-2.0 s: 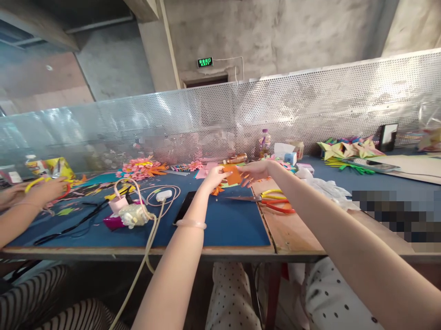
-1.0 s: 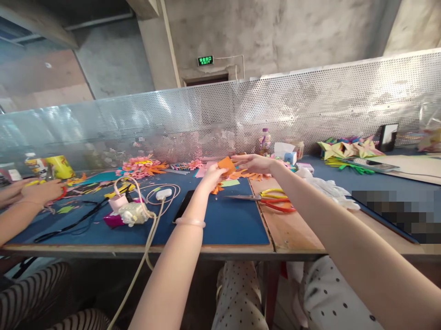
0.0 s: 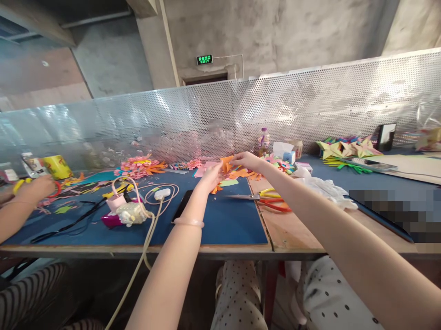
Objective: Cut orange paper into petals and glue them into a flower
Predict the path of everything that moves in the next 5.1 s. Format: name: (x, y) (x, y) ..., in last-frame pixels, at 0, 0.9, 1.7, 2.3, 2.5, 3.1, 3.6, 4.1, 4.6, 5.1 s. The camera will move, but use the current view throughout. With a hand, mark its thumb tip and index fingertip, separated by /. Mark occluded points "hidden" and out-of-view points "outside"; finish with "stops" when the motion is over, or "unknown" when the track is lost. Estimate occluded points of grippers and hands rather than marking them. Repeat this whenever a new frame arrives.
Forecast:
left hand: (226, 161)/(228, 163) (230, 166)/(229, 162) (231, 166)/(229, 163) (232, 167)/(229, 164) (230, 166)/(230, 164) (225, 161)/(228, 162) (230, 166)/(228, 163) (223, 165)/(224, 164) (216, 164)/(218, 163) (217, 162)/(217, 162)
right hand: (229, 164)/(231, 167) (224, 164)/(226, 165) (224, 162)/(226, 164) (224, 161)/(226, 163) (225, 160)/(226, 162) (226, 159)/(226, 160) (227, 155)/(225, 161) (228, 164)/(225, 162) (222, 163)/(220, 156) (227, 165)/(219, 162)

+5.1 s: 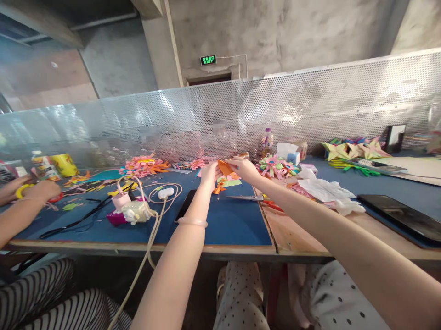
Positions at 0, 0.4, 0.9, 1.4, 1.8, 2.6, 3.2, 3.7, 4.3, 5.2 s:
orange paper piece: (225, 168) (226, 169) (230, 171) (233, 165) (233, 169) (235, 171) (240, 173) (242, 174) stops
left hand: (220, 162)/(221, 162) (227, 163)/(226, 163) (230, 167)/(233, 163) (236, 170)/(235, 161) (234, 170)/(232, 164) (235, 168)/(233, 166) (244, 170)/(243, 169) (247, 172)/(246, 169) stops
right hand: (230, 165)/(222, 162) (233, 170)/(224, 165) (229, 163)/(228, 166) (232, 165)/(231, 166) (234, 161)/(234, 163) (237, 166)/(238, 168) (246, 170)/(246, 174) (250, 171)/(248, 174) stops

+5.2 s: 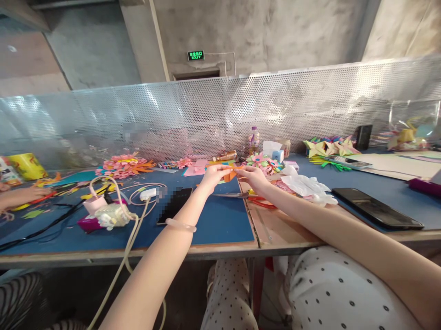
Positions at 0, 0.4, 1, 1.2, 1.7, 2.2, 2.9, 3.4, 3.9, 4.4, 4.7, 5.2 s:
right hand: (236, 170)/(236, 172) (236, 170)/(235, 172) (237, 169)/(236, 171) (239, 168)/(237, 169) (239, 168)/(239, 170) (240, 168)/(239, 170) (242, 165)/(242, 171) (234, 173)/(236, 180) (232, 178)/(236, 183) (232, 181)/(235, 186) stops

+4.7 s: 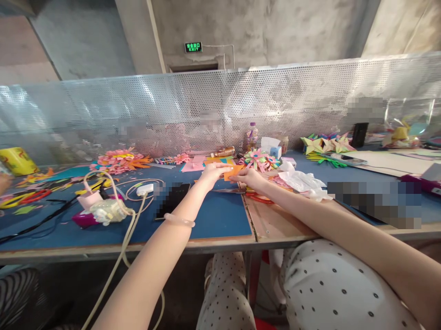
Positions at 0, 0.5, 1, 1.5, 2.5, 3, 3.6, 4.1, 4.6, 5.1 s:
orange paper piece: (232, 172) (233, 171) (233, 172) (231, 172) (236, 161) (238, 162) (248, 166) (252, 172) (249, 168) (223, 152)
scissors with red and yellow handles: (248, 192) (248, 192) (248, 192) (248, 192) (248, 192) (248, 181) (248, 167) (247, 169) (252, 169) (259, 165)
left hand: (234, 170)/(233, 166) (233, 169)/(232, 166) (233, 170)/(233, 167) (233, 171)/(232, 168) (241, 167)/(241, 164) (238, 166)/(237, 165) (247, 172)/(250, 168) (253, 178)/(249, 176) (246, 173)/(247, 170) (227, 155)/(220, 150)
right hand: (230, 178)/(232, 182) (229, 180)/(231, 183) (232, 172)/(234, 180) (236, 166)/(237, 174) (243, 165)/(244, 170) unknown

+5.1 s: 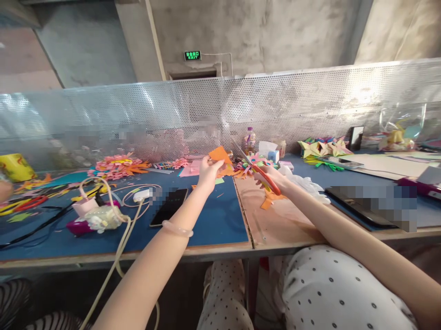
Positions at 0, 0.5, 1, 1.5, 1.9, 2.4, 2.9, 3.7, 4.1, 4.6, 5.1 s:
right hand: (253, 177)/(255, 178) (251, 183)/(254, 186) stops

